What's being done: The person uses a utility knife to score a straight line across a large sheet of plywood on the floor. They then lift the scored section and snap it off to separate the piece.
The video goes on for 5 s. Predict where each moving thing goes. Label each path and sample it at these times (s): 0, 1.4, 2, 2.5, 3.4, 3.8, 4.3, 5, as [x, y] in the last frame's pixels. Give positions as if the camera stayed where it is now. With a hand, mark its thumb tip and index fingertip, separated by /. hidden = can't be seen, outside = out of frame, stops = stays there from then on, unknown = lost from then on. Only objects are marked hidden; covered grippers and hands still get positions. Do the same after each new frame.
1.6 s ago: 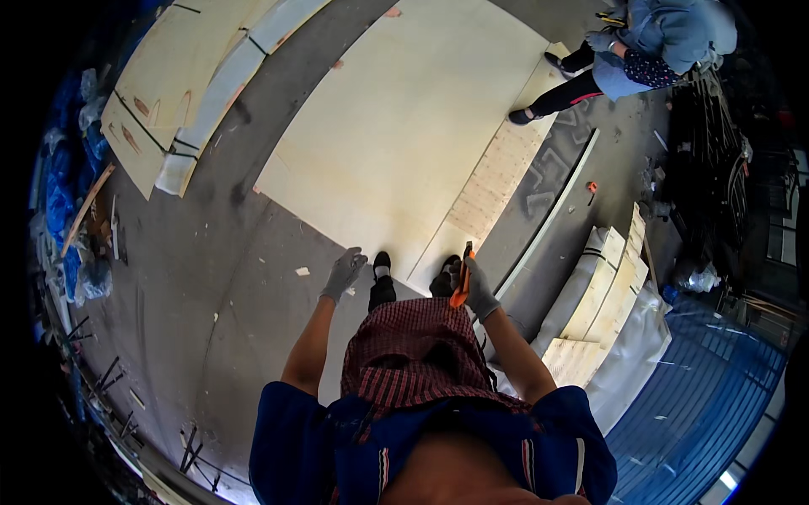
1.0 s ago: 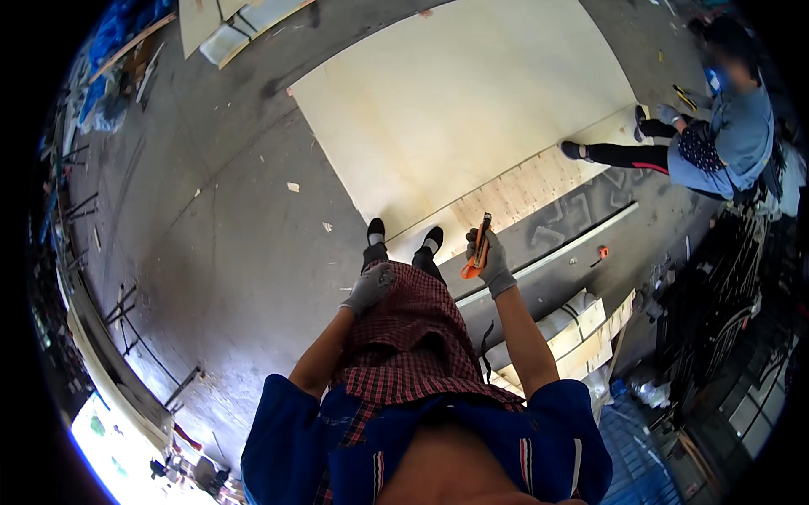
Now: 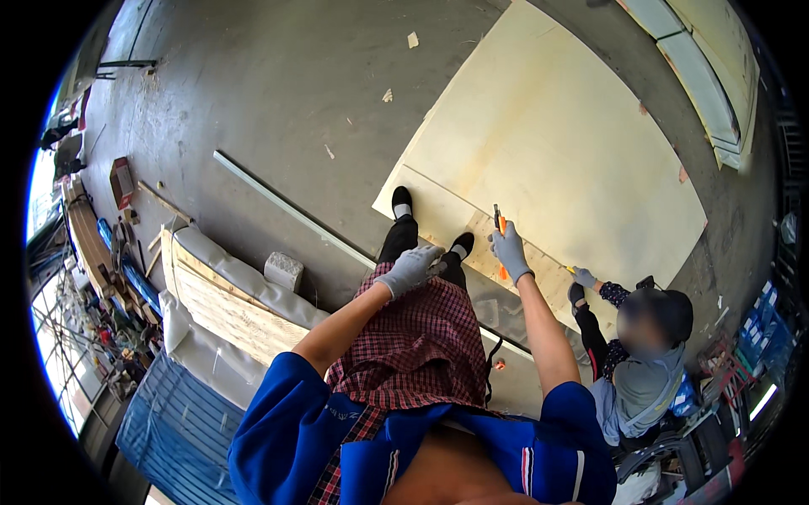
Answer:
orange utility knife: [502, 237] [418, 164] [414, 163] [429, 173] [425, 171] [415, 160] stops
left hand: [444, 264]/[440, 250] [416, 251]/[412, 231] [421, 256]/[414, 236] [429, 256]/[424, 234] [429, 255]/[423, 234] [433, 253]/[426, 232] [423, 247]/[419, 232] [423, 241]/[418, 224]
right hand: [493, 226]/[495, 228] [411, 165]/[419, 162] [410, 164]/[418, 161] [427, 175]/[433, 173] [421, 171]/[427, 169] [413, 162]/[418, 160] stops

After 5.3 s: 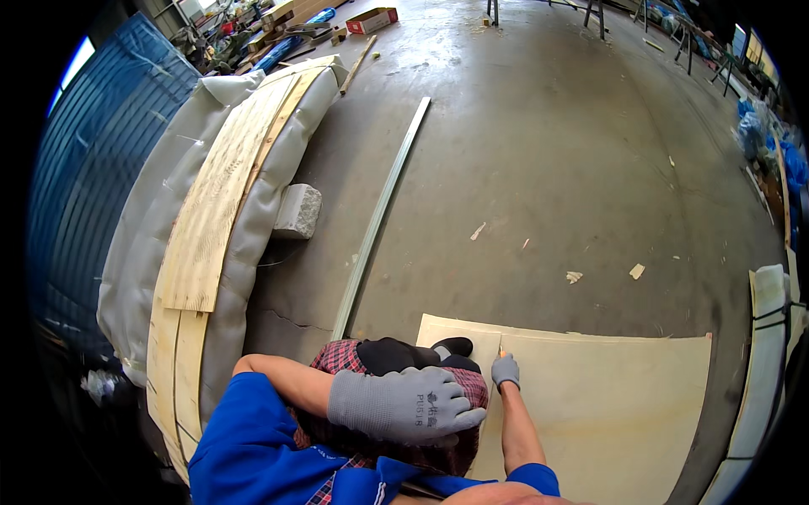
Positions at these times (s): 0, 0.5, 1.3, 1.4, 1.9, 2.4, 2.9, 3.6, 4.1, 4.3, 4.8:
orange utility knife: [503, 357] [490, 409] [466, 482] [464, 484] [500, 383] [500, 342] [500, 346] [472, 458] [468, 503] [484, 441] [483, 399]
left hand: [450, 438]/[476, 412] [461, 446]/[488, 422] [454, 446]/[489, 421] [454, 447]/[490, 422] [441, 455]/[484, 429] [433, 463]/[472, 435] [440, 464]/[476, 448] [443, 458]/[482, 430] [444, 458]/[481, 430] [443, 461]/[484, 435] [446, 461]/[487, 437]
right hand: [497, 355]/[505, 360] [487, 404]/[497, 407] [464, 475]/[469, 481] [461, 479]/[467, 484] [498, 379]/[502, 382] [501, 343]/[505, 344] [502, 347]/[505, 347] [472, 455]/[475, 458] [467, 498]/[472, 500] [482, 436]/[486, 441] [486, 398]/[488, 400]

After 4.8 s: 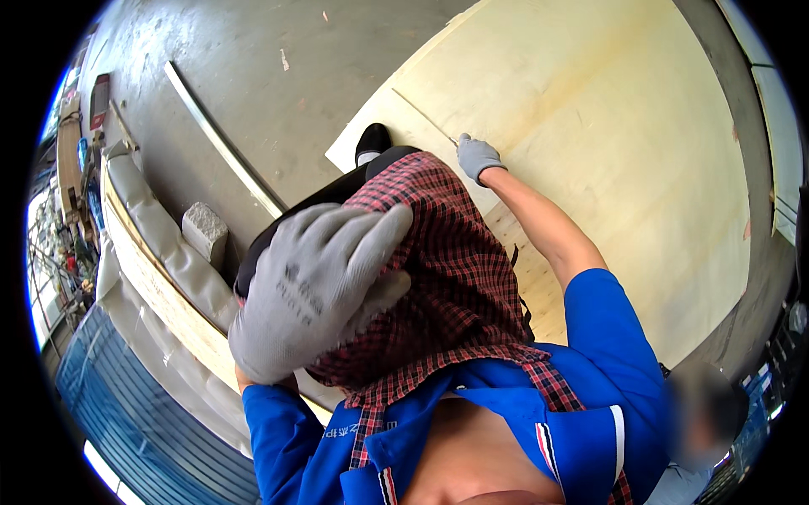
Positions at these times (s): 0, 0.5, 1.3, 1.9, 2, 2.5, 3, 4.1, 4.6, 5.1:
orange utility knife: [464, 149] [530, 193] [536, 210] [466, 158] [469, 156] [529, 236] [551, 266] [579, 307] [579, 308] [576, 297]
left hand: [402, 282]/[405, 208] [407, 255]/[427, 198] [429, 274]/[464, 239] [444, 336]/[455, 293] [449, 332]/[461, 288] [459, 309]/[465, 268] [517, 213]/[525, 199] [518, 339]/[521, 337] [516, 327]/[515, 323] [530, 323]/[528, 318]
right hand: [464, 146]/[469, 145] [522, 187]/[530, 188] [531, 202]/[540, 203] [464, 155]/[471, 155] [466, 156]/[472, 155] [527, 231]/[531, 232] [549, 263]/[554, 262] [572, 298]/[575, 294] [572, 300]/[575, 296] [572, 291]/[576, 289]

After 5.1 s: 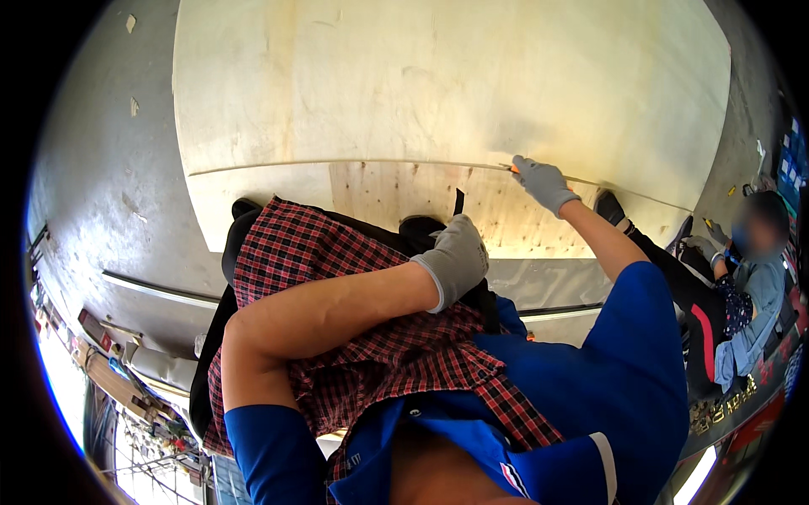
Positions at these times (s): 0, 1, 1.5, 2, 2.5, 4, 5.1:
orange utility knife: [528, 175] [560, 185] [494, 155] [254, 135] [229, 140] [231, 142] [379, 149]
left hand: [460, 265]/[456, 260] [450, 258]/[451, 250] [420, 345]/[427, 330] [291, 412]/[266, 387] [263, 434]/[232, 405] [244, 432]/[213, 403] [266, 413]/[244, 393]
right hand: [518, 173]/[522, 167] [547, 181]/[551, 172] [483, 158]/[485, 146] [228, 150]/[240, 133] [210, 152]/[221, 138] [212, 150]/[221, 138] [371, 152]/[382, 144]

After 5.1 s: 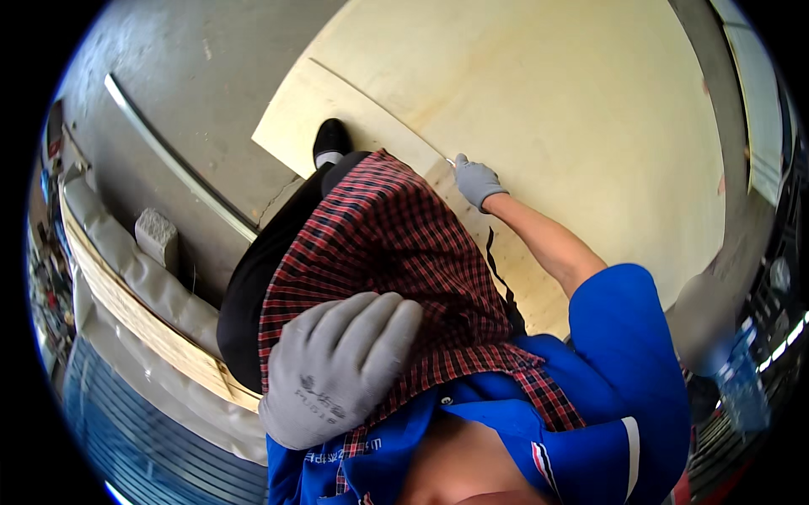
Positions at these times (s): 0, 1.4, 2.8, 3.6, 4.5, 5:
orange utility knife: [463, 173] [487, 220] [360, 65] [381, 82] [468, 177] [513, 228]
left hand: [395, 344]/[409, 312] [328, 216]/[332, 183] [388, 394]/[395, 353] [397, 398]/[403, 347] [397, 332]/[411, 302] [388, 305]/[403, 266]
right hand: [457, 170]/[466, 170] [484, 212]/[491, 214] [337, 59]/[350, 56] [371, 81]/[383, 77] [468, 177]/[474, 175] [508, 223]/[514, 222]

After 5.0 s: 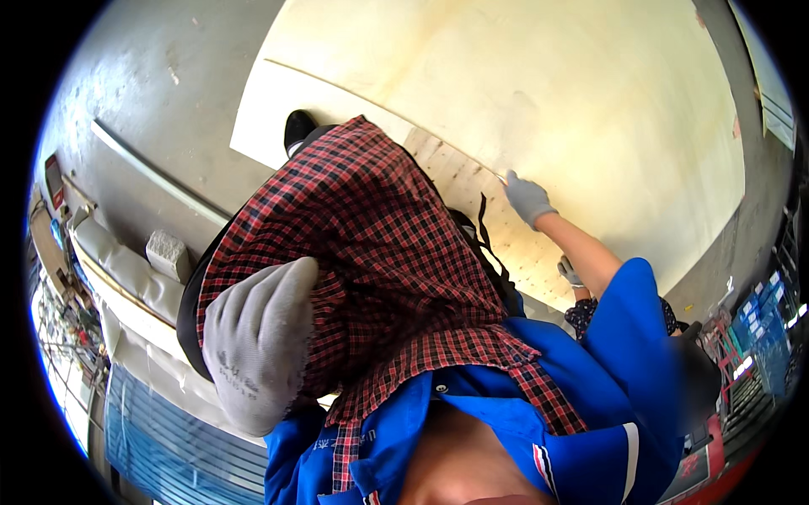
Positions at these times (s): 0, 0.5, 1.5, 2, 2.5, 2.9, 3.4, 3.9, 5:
orange utility knife: [513, 188] [567, 228] [469, 158] [535, 209] [555, 222] [536, 183] [324, 56] stops
left hand: [317, 297]/[316, 258] [314, 282]/[322, 249] [318, 293]/[323, 260] [309, 277]/[314, 248] [292, 276]/[294, 248] [336, 321]/[333, 279] [345, 375]/[330, 333] [322, 376]/[301, 331] [320, 372]/[292, 326]
right hand: [507, 184]/[513, 182] [560, 220]/[564, 217] [462, 157]/[469, 152] [525, 202]/[531, 199] [550, 220]/[555, 215] [525, 183]/[530, 177] [296, 57]/[311, 47] stops

